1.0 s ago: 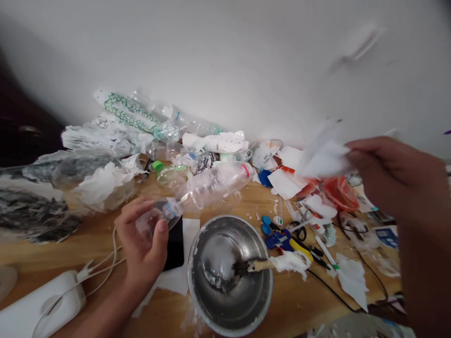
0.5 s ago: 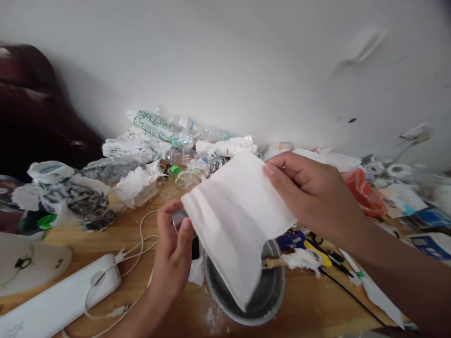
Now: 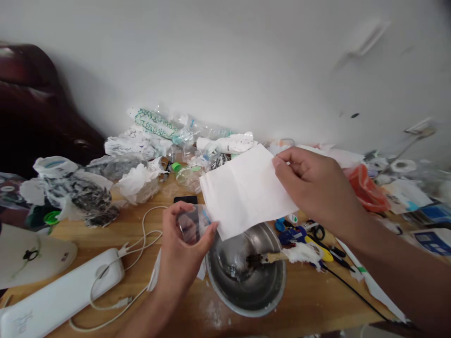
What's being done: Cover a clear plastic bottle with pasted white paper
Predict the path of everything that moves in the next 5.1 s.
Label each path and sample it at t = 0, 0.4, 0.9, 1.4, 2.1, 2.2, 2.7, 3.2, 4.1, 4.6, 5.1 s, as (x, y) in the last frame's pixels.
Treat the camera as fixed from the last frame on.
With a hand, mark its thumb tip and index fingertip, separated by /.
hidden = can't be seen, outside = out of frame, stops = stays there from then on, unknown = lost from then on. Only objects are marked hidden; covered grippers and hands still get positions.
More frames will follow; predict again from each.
clear plastic bottle with red neck ring: (201, 220) (200, 220) (203, 220) (204, 220) (208, 220) (211, 223) (242, 232) (224, 207) (237, 254) outside outside
white tissue sheet: (247, 190) (248, 192) (242, 193) (258, 189) (258, 198) (264, 204) (305, 199) (256, 197) (262, 207) outside outside
left hand: (214, 220)/(192, 210) (211, 221)/(191, 211) (213, 222)/(192, 212) (212, 223)/(193, 212) (212, 219)/(198, 211) (213, 222)/(201, 210) (242, 248)/(245, 231) (202, 218)/(193, 203) (196, 261)/(194, 234) outside unknown
right hand: (274, 165)/(276, 176) (277, 166)/(278, 171) (252, 206)/(237, 189) (238, 241)/(219, 212) (234, 268)/(220, 216) (236, 239)/(222, 213) (253, 218)/(235, 190) (257, 233)/(260, 181) outside/(301, 204) unknown

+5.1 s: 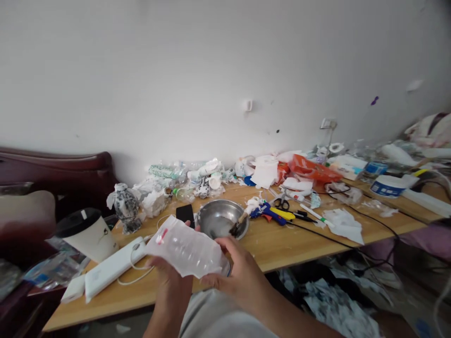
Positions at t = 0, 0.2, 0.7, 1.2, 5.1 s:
clear plastic bottle with red neck ring: (192, 252) (199, 251) (193, 254) (198, 273) (192, 206)
white tissue sheet: (187, 248) (194, 248) (191, 252) (196, 272) (193, 204)
steel paste bowl: (222, 221) (222, 221) (222, 221) (222, 221) (256, 188)
paste brush with paper-covered handle: (245, 216) (245, 216) (245, 216) (245, 216) (268, 191)
left hand: (152, 251)/(179, 226) (161, 239)/(182, 226) (156, 237)/(186, 226) (167, 247)/(179, 243) (186, 200)/(200, 198)
right hand: (199, 278)/(210, 245) (205, 280)/(218, 252) (197, 285)/(219, 230) (207, 311)/(211, 259) (260, 186)/(261, 191)

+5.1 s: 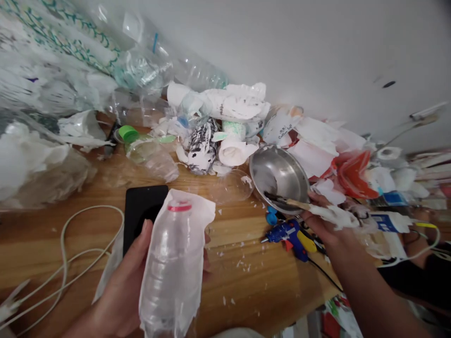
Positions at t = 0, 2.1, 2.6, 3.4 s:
clear plastic bottle with red neck ring: (173, 272) (169, 300) (180, 318) (159, 325)
white tissue sheet: (178, 258) (170, 289) (156, 233) (145, 248)
white tissue sheet: hidden outside (186, 291) outside
steel paste bowl: (279, 178) (277, 191) stops
paste brush with paper-covered handle: (307, 207) (306, 229) stops
left hand: (151, 220)/(198, 222) (136, 216)/(176, 209) (152, 238)/(171, 200) (138, 255)/(155, 211)
right hand: (305, 199)/(294, 199) (259, 286)/(244, 273) (215, 213)/(205, 207) outside/(190, 259)

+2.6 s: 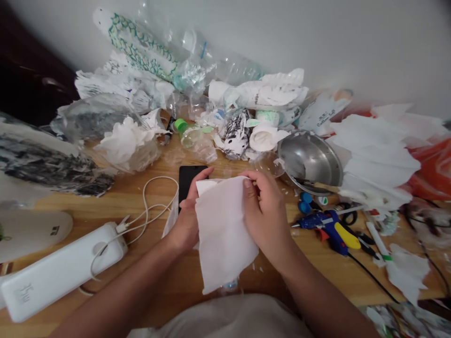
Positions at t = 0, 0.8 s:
clear plastic bottle with red neck ring: (224, 242) (214, 235)
white tissue sheet: (225, 233) (213, 248)
left hand: (208, 184)/(214, 170) (199, 194)/(205, 174)
right hand: (249, 181)/(240, 177) (220, 247)/(235, 198)

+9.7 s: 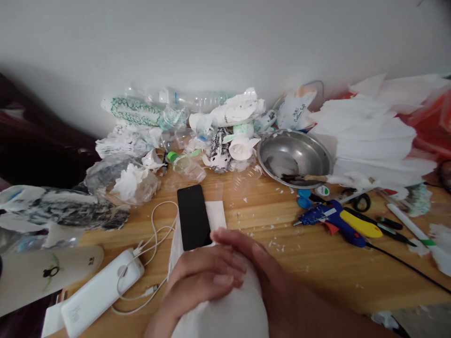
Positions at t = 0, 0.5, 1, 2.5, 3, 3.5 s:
clear plastic bottle with red neck ring: hidden hidden (195, 256) (282, 281) (279, 293) (278, 279)
white tissue sheet: hidden hidden (191, 252) (294, 274) (286, 287) (283, 272)

